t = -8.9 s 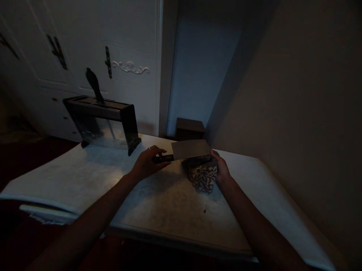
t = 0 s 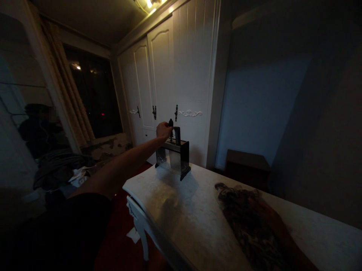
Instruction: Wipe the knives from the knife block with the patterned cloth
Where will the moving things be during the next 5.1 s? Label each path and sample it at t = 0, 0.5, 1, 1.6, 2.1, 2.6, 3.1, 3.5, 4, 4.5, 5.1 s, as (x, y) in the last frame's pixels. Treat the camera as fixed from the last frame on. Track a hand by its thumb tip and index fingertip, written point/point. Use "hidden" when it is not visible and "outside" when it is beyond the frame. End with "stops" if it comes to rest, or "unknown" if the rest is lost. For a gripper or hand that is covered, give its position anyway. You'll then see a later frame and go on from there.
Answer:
thin black-handled sharpening steel: (171, 136) (167, 109) (187, 133) (227, 156) (228, 180) (255, 197) (258, 196) (244, 191) (245, 193) (241, 189) (255, 197)
patterned cloth: (246, 221) (246, 221) (246, 221) (249, 221) (244, 216) (246, 215) (244, 213) (249, 214) hidden hidden (250, 212)
left hand: (173, 128)/(171, 127) (170, 89)/(164, 92) (194, 109)/(187, 111) (214, 139)/(206, 144) (212, 175)/(206, 172) (232, 197)/(227, 193) (232, 196)/(233, 195) (220, 177)/(219, 186) (220, 188)/(223, 184) (221, 181)/(220, 182) (233, 196)/(235, 196)

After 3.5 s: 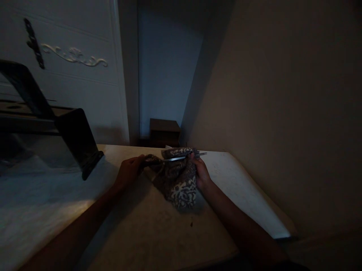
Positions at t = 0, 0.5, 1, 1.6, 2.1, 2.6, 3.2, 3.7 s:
thin black-handled sharpening steel: (171, 160) (171, 160) (168, 159) (180, 162) (182, 163) (181, 162) (181, 162) (187, 164)
left hand: (146, 155)/(146, 165) (149, 166)/(151, 160) (149, 159)/(148, 159) (163, 170)/(164, 167) (161, 172)/(161, 167) (161, 172)/(162, 167) (161, 172)/(162, 169) (163, 173)/(164, 172)

